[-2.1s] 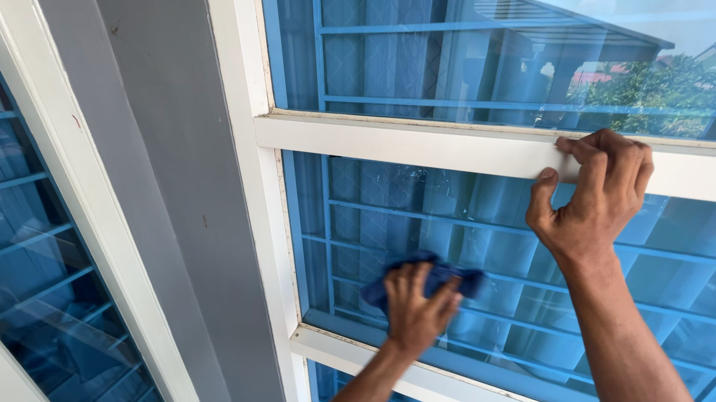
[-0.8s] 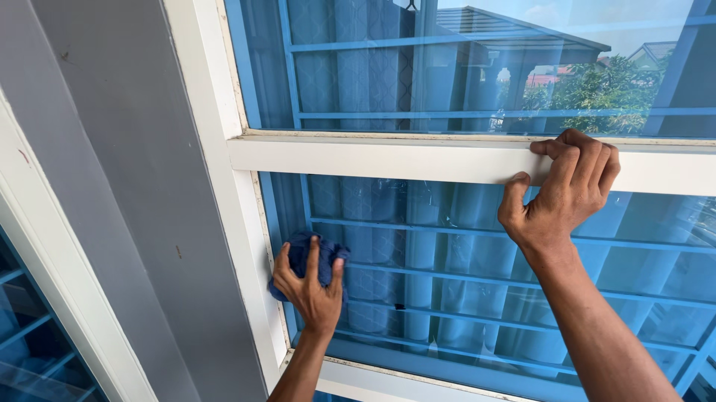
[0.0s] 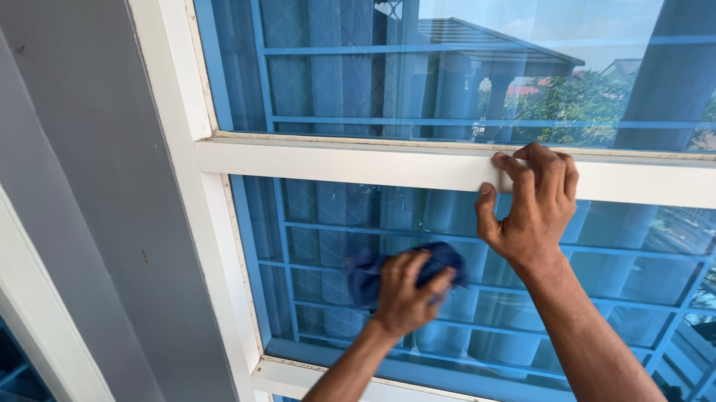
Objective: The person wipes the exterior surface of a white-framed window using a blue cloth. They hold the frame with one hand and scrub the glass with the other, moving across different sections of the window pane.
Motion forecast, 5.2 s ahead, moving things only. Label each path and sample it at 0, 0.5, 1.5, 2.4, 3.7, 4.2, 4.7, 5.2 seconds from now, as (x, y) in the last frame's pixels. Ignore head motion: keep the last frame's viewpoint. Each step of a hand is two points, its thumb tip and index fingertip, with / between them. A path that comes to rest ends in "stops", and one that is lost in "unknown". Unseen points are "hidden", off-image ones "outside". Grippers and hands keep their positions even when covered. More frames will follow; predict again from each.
blue cloth: (403, 274) (252, 264) (243, 234) (405, 230) (231, 327) (243, 392) (255, 399) outside
left hand: (445, 286)/(448, 270) (277, 242)/(262, 231) (266, 209)/(255, 194) (448, 229)/(453, 210) (269, 280)/(257, 270) (281, 348)/(274, 347) (289, 355)/(283, 358) (332, 360)/(327, 364)
right hand: (490, 181)/(503, 157) (499, 186)/(513, 168) (524, 191)/(517, 166) (510, 185)/(499, 157) (521, 197)/(516, 179) (521, 201)/(516, 183) (517, 200)/(515, 184) (505, 196)/(507, 181)

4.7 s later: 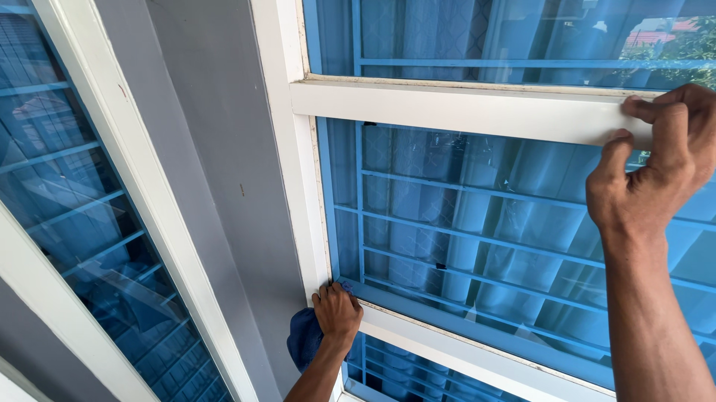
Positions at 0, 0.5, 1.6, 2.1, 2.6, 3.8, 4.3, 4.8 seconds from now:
blue cloth: (317, 327) (350, 340) (381, 349) (324, 257) (335, 186) (338, 230) (341, 275) (339, 157)
left hand: (348, 297)/(343, 298) (387, 309)/(381, 311) (420, 329)/(412, 324) (358, 233)/(355, 222) (363, 196)/(347, 156) (357, 244)/(344, 212) (358, 287)/(338, 254) (362, 178)/(339, 142)
right hand: (626, 167)/(627, 147) (611, 161)/(618, 142) (630, 161)/(629, 144) (635, 160)/(635, 143) (643, 165)/(647, 147) (636, 161)/(650, 140) (631, 161)/(644, 141) (638, 165)/(648, 142)

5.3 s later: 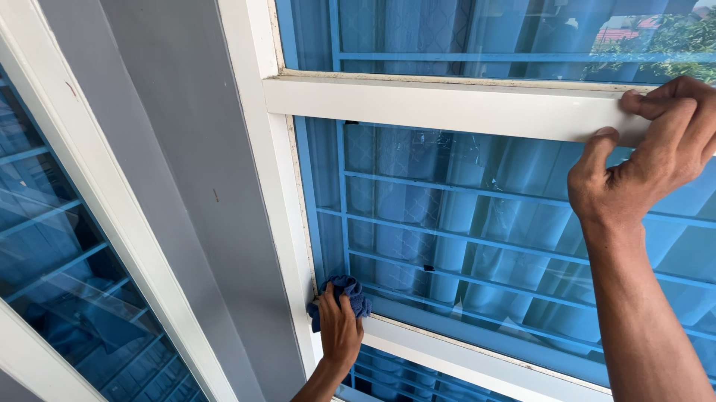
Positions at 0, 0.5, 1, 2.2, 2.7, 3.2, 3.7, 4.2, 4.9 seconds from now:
blue cloth: (339, 301) (347, 181) (358, 235) (383, 236) (385, 296) (426, 177) (406, 326) (451, 185) (428, 330)
left hand: (361, 311)/(345, 289) (377, 194)/(355, 158) (386, 256)/(379, 226) (407, 259)/(407, 223) (408, 313)/(400, 280) (453, 195)/(448, 150) (424, 353)/(434, 319) (474, 209)/(470, 163) (441, 352)/(456, 320)
right hand: (614, 157)/(627, 133) (623, 155)/(633, 131) (616, 152)/(629, 133) (612, 154)/(622, 133) (610, 146)/(625, 120) (613, 143)/(624, 113) (606, 143)/(621, 109) (624, 151)/(617, 104) (627, 158)/(610, 103)

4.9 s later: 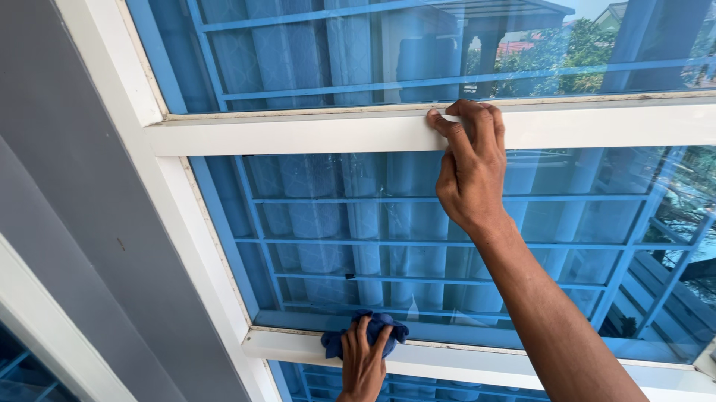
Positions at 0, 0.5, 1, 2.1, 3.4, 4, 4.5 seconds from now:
blue cloth: (365, 335) (366, 190) (389, 310) (408, 259) (422, 275) (424, 281) (444, 244)
left hand: (380, 353)/(387, 320) (390, 198)/(364, 163) (416, 332)/(414, 296) (442, 265)/(430, 237) (456, 291)/(462, 256) (449, 292)/(454, 265) (478, 253)/(491, 227)
right hand: (459, 155)/(431, 114) (566, 131)/(569, 104) (568, 133)/(574, 106) (553, 135)/(559, 100) (560, 141)/(562, 101) (554, 139)/(559, 101) (549, 145)/(558, 97)

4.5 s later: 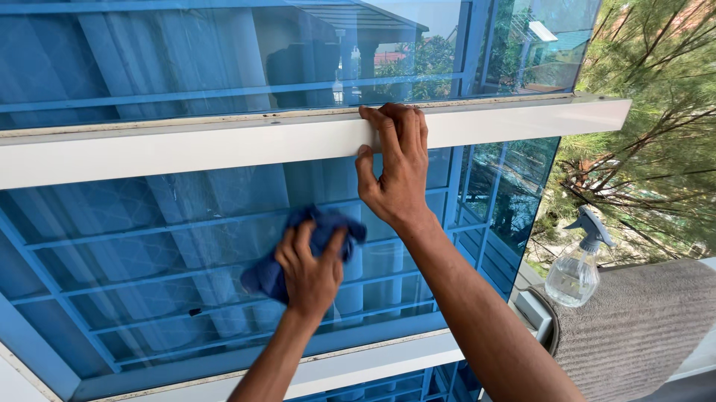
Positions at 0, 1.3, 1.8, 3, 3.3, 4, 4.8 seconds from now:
blue cloth: (303, 251) (343, 300) (341, 292) (351, 305) (340, 198) (392, 330) (385, 242)
left hand: (338, 254)/(343, 229) (369, 311)/(377, 285) (363, 299)/(365, 270) (369, 312)/(373, 283) (370, 197)/(366, 163) (414, 342)/(428, 320) (417, 244)/(421, 224)
right hand: (367, 151)/(364, 108) (381, 160)/(370, 102) (382, 157)/(374, 100) (392, 165)/(378, 105) (538, 127)/(531, 92) (546, 125)/(548, 90) (541, 125)/(543, 93)

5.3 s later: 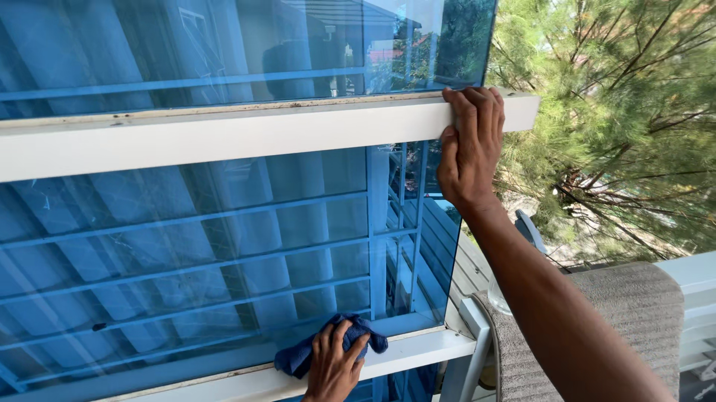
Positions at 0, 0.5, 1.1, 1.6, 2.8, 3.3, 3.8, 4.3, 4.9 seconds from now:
blue cloth: (330, 345) (327, 201) (363, 330) (375, 204) (417, 204) (422, 295) (421, 235) (438, 268) (420, 288)
left hand: (360, 357)/(365, 331) (361, 204)/(358, 171) (381, 342)/(402, 326) (401, 213)/(407, 180) (451, 214)/(461, 180) (440, 303)/(460, 290) (447, 249)/(460, 221) (459, 276)/(477, 262) (441, 292)/(461, 282)
right hand: (450, 128)/(448, 89) (452, 129)/(450, 91) (449, 130)/(448, 91) (457, 125)/(442, 89) (471, 124)/(454, 101) (465, 128)/(457, 108) (465, 128)/(462, 109) (467, 127)/(466, 108) (472, 128)/(472, 108)

